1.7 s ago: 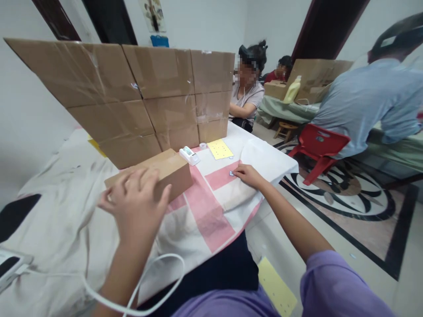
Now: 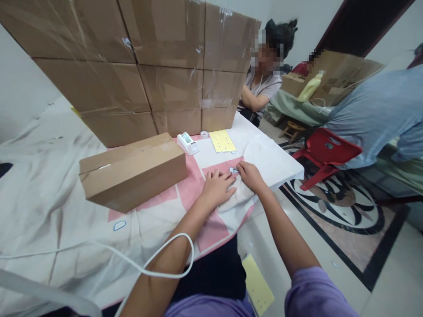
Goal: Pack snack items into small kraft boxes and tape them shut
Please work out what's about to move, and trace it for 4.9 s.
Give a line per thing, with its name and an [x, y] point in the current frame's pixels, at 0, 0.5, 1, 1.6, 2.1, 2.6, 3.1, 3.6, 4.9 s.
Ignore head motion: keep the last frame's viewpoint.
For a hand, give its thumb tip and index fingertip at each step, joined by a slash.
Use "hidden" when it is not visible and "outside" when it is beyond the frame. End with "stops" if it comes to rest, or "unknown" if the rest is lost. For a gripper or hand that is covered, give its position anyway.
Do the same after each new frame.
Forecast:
taped kraft box: [134, 173] [134, 173] [134, 173] [153, 166] [157, 170] [156, 170] [156, 170] [155, 171] [151, 172]
small blue-edged label sticker: [234, 171] [228, 168] [213, 173] [202, 156] [175, 170] stops
left hand: [236, 189]/[237, 180] [224, 170]/[224, 171] [209, 171]/[209, 178] [169, 169]/[158, 149] [162, 186]/[160, 158] stops
right hand: [238, 165]/[237, 172] [230, 165]/[228, 171] [219, 169]/[217, 176] [205, 156]/[203, 164] [182, 167]/[177, 171] [178, 172]/[171, 170] [185, 171]/[176, 163] [183, 181]/[172, 175] [179, 172]/[175, 180]

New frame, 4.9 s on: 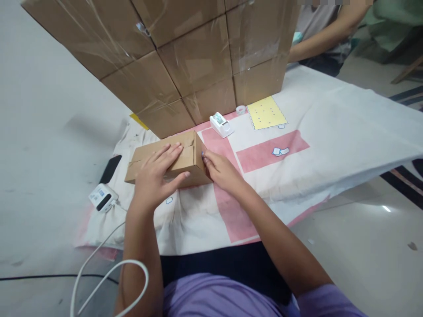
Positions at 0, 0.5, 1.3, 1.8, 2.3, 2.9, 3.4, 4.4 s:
taped kraft box: [169, 161] [171, 162] [156, 158] [156, 154] [154, 155] [238, 127] [308, 106] [326, 47]
small blue-edged label sticker: [203, 155] [205, 159] [190, 166] hidden hidden hidden [308, 159] [344, 57]
left hand: [189, 172]/[184, 145] [186, 172]/[182, 146] [168, 172]/[168, 156] [175, 186]/[155, 168] [176, 183]/[154, 173] [242, 178]/[230, 156] [287, 153]/[300, 126] [333, 72]/[343, 55]
right hand: [206, 158]/[203, 166] [210, 166]/[200, 155] [190, 169]/[195, 136] [174, 180]/[186, 147] [177, 177]/[182, 158] [266, 177]/[263, 173] [318, 155]/[314, 146] [344, 102]/[349, 93]

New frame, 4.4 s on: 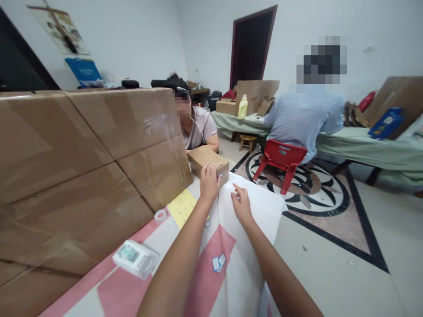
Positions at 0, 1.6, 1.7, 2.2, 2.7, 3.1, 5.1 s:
taped kraft box: [208, 164] [147, 226] [147, 226] hidden hidden hidden hidden
small blue-edged label sticker: [221, 177] [160, 237] [160, 237] hidden hidden hidden hidden
left hand: [218, 177]/[218, 168] [78, 243]/[107, 210] outside/[6, 258] unknown

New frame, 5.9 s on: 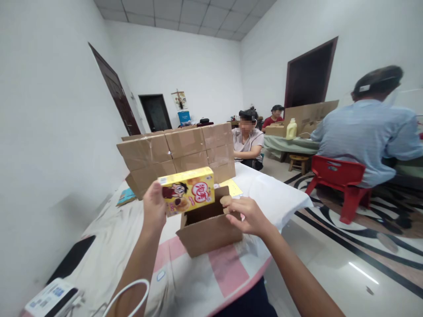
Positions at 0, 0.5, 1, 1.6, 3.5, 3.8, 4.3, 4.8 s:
kraft box with tabbed flaps: [210, 225] [208, 227] [207, 226] [203, 223] [191, 229] [193, 232] [188, 231] [182, 226]
yellow snack box: [187, 191] [193, 194] [201, 204] [203, 214] hidden hidden hidden hidden
left hand: [154, 182]/[166, 182] [171, 176]/[179, 183] [189, 198]/[192, 197] [193, 224]/[201, 217] [156, 221]/[171, 224] [173, 223]/[164, 204] [186, 235]/[183, 218] [179, 232]/[175, 217]
right hand: [227, 216]/[227, 217] [220, 223]/[224, 215] [230, 200]/[230, 204] [229, 207]/[230, 191] [216, 212]/[221, 219] [217, 214]/[216, 194] [209, 208]/[201, 208] [213, 190]/[210, 192]

